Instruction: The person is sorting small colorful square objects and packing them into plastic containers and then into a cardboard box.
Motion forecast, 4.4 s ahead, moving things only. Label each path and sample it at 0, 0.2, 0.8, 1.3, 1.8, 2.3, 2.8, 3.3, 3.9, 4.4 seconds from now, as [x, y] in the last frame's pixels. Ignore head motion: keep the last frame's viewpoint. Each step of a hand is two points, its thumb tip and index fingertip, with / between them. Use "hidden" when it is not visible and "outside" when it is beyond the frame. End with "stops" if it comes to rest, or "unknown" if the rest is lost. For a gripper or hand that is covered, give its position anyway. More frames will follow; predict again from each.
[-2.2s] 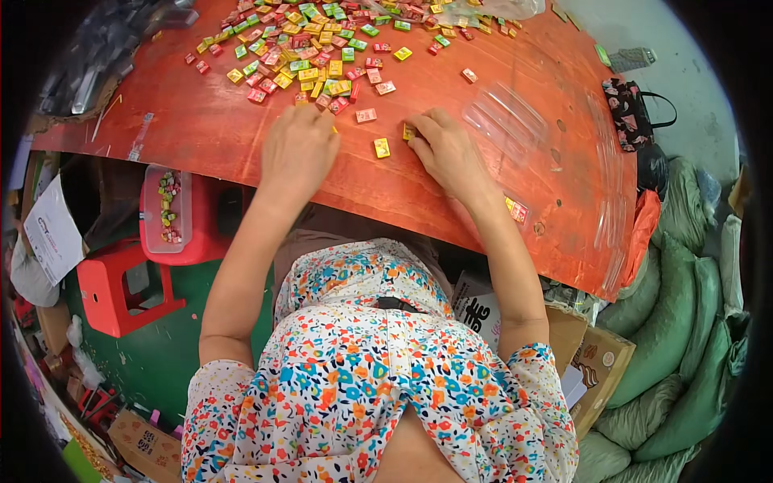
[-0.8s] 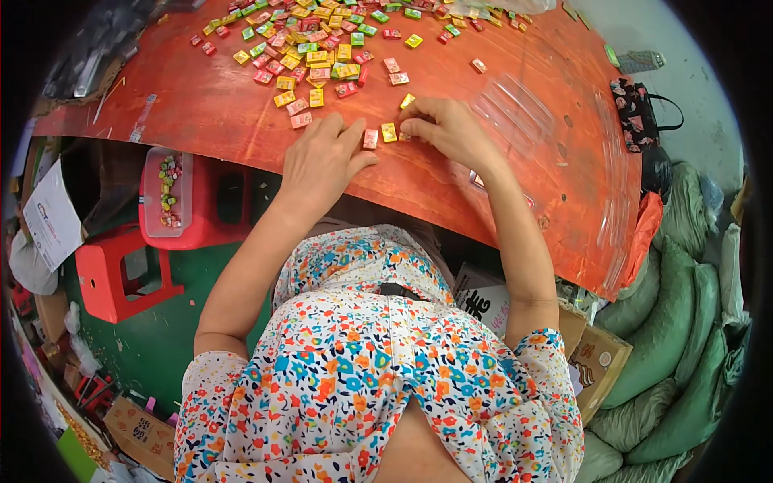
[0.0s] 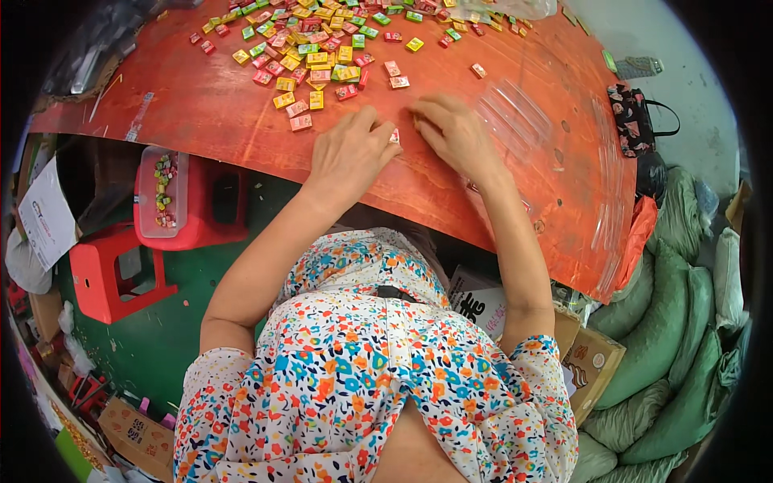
left hand: [394, 151]/[381, 135] [384, 151]/[374, 129] [399, 84]/[404, 73] [365, 122]/[381, 102] [405, 130]/[426, 93] [336, 110]/[334, 100] [337, 104]/[338, 99] [329, 66]/[332, 58] [313, 75]/[317, 65] [329, 65]/[326, 52]
right hand: [418, 119]/[412, 100] [403, 129]/[397, 107] [421, 97]/[412, 81] [417, 142]/[407, 116] [434, 116]/[435, 106] [435, 76]/[438, 67] [364, 75]/[360, 60] [366, 67]/[364, 59] [349, 79]/[348, 58] [349, 71]/[351, 57]

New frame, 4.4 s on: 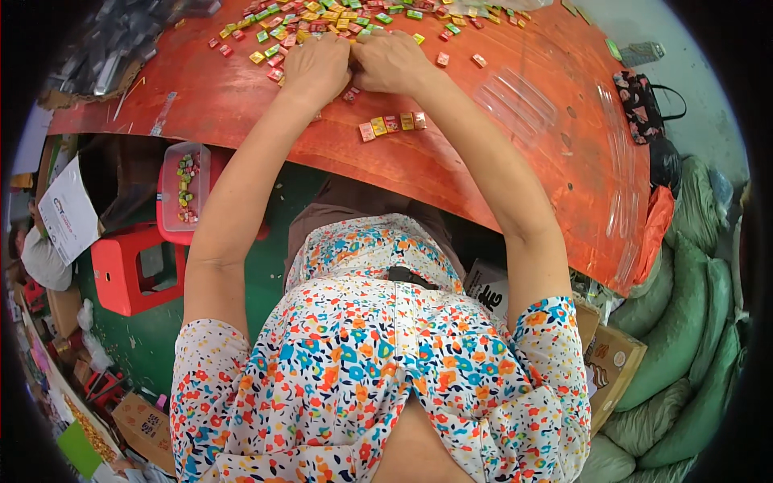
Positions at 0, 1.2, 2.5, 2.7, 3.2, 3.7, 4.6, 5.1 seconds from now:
row of green, pink and yellow candies: [391, 124] [393, 122] [512, 112] [514, 110] [510, 107] [517, 127] hidden hidden
left hand: [338, 64]/[335, 53] [364, 145]/[359, 119] [481, 110]/[488, 95] [482, 107]/[492, 92] [467, 149]/[476, 96] [498, 197]/[507, 137] [340, 120]/[303, 72] [346, 129]/[326, 76]
right hand: [358, 69]/[358, 56] [427, 131]/[422, 102] [506, 130]/[512, 114] [513, 129]/[519, 114] [492, 150]/[504, 117] [530, 120]/[532, 96] [327, 58]/[321, 32] [403, 140]/[385, 101]

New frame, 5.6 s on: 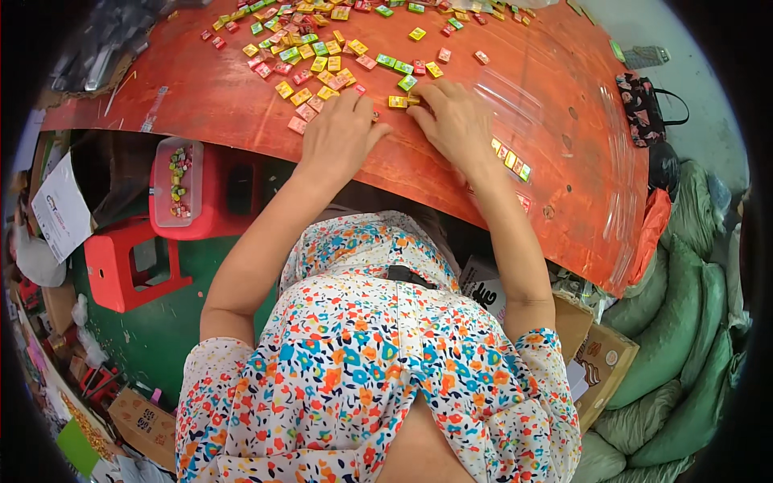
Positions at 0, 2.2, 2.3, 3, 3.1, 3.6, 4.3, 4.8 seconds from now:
left hand: [377, 125]/[363, 108] [355, 97]/[350, 92] [353, 94]/[349, 89] [356, 87]/[356, 78] [355, 90]/[356, 77] [342, 141]/[335, 136] [363, 156]/[364, 126] [356, 166]/[352, 129]
right hand: [417, 107]/[419, 95] [411, 112]/[399, 95] [416, 115]/[406, 98] [420, 150]/[416, 122] [414, 150]/[412, 122] [425, 124]/[423, 92] [396, 147]/[392, 120] [434, 82]/[432, 60]

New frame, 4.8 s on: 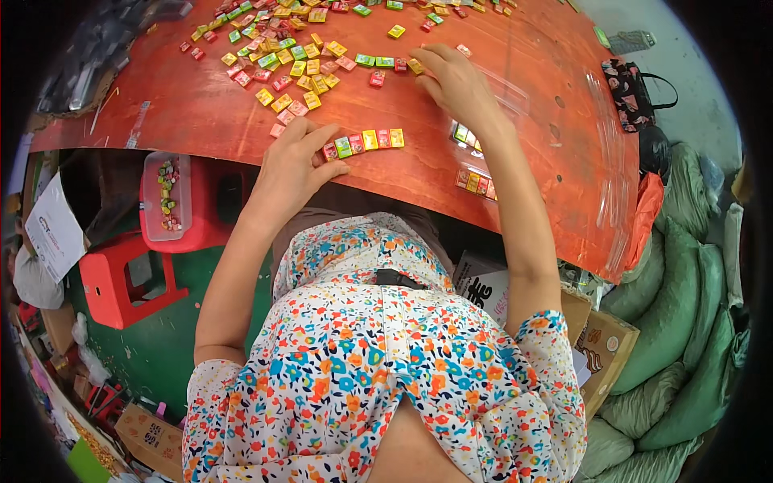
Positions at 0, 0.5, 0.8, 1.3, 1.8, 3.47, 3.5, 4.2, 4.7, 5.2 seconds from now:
clear plastic tray: [489, 100] [489, 100] [489, 100] [489, 100] [489, 100] [504, 108] [502, 109] [494, 126] stops
row of red, green and yellow candies: [364, 141] [364, 141] [364, 141] [364, 141] [371, 138] [501, 106] [501, 107] [494, 126] stops
left hand: [341, 168]/[334, 131] [341, 167]/[335, 130] [341, 170]/[332, 134] [343, 167]/[334, 132] [345, 164]/[339, 129] [462, 154]/[461, 93] [463, 154]/[462, 93] [331, 131]/[295, 82] [345, 134]/[338, 107] [351, 140]/[341, 118]
right hand: [414, 77]/[412, 55] [422, 113]/[419, 94] [405, 61]/[402, 43] [417, 101]/[414, 82] [410, 146]/[403, 122] [485, 145]/[491, 111] [486, 146]/[491, 113] [330, 90]/[319, 57] [414, 95]/[409, 76] [399, 70]/[397, 56]

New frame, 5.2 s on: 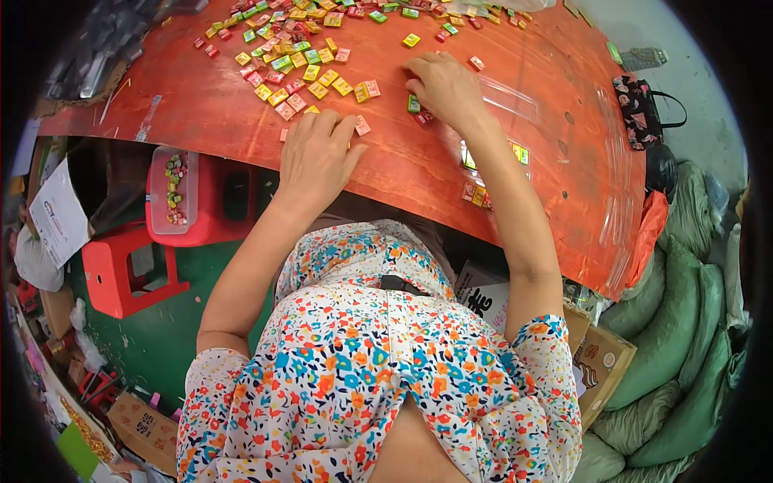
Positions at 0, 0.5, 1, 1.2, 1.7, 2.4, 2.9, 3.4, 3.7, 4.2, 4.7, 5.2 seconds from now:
left hand: [360, 148]/[351, 126] [360, 138]/[352, 123] [369, 126]/[363, 109] [362, 99]/[355, 83] [356, 138]/[354, 125] [315, 138]/[314, 113] [348, 142]/[345, 128] [354, 146]/[351, 126] [357, 146]/[355, 124] [324, 117]/[319, 97] [318, 116]/[315, 102] [325, 144]/[318, 126]
right hand: [410, 80]/[409, 66] [388, 128]/[384, 105] [404, 114]/[400, 93] [376, 95]/[367, 73] [419, 123]/[410, 100] [347, 149]/[339, 124] [417, 121]/[408, 100] [435, 119]/[423, 96] [437, 116]/[432, 103] [443, 111]/[446, 98] [432, 115]/[433, 95] [350, 144]/[354, 115]

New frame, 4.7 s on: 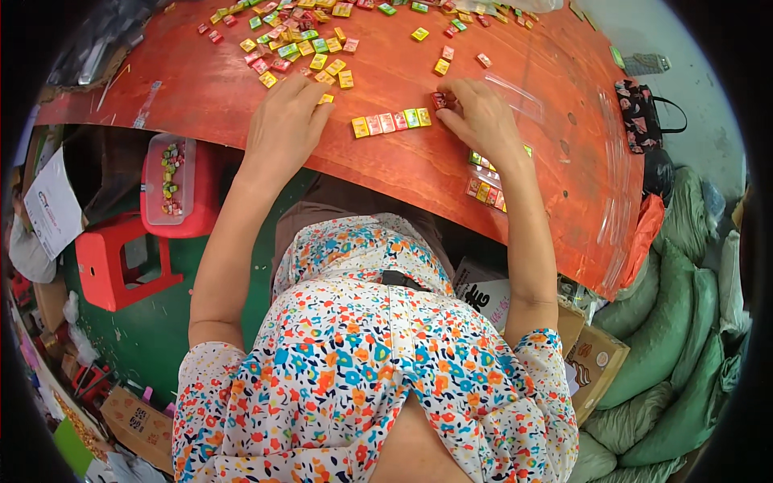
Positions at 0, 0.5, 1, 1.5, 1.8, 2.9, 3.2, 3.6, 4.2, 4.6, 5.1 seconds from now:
clear plastic tray of pink and yellow candies: [488, 194] [488, 194] [488, 194] [488, 194] [488, 194] [488, 194] [488, 194] [488, 194] [488, 194] [487, 201] [492, 162]
row of pink, yellow and green candies: [391, 122] [387, 124] [382, 125] [507, 94] [506, 95] [506, 92] [506, 91] [512, 94] stops
left hand: [325, 105]/[322, 91] [332, 134]/[326, 116] [362, 141]/[358, 118] [488, 93]/[490, 79] [484, 98]/[489, 79] [493, 103]/[498, 62] [473, 115]/[484, 77] [481, 118]/[485, 75] [452, 140]/[432, 132] [453, 179]/[446, 177] [467, 154]/[449, 142]
right hand: [439, 110]/[441, 90] [357, 135]/[362, 105] [411, 131]/[404, 105] [519, 108]/[518, 89] [525, 109]/[527, 91] [512, 115]/[515, 86] [510, 118]/[515, 90] [521, 121]/[526, 94] [549, 172]/[553, 173] [519, 210]/[523, 205] [517, 176]/[525, 169]

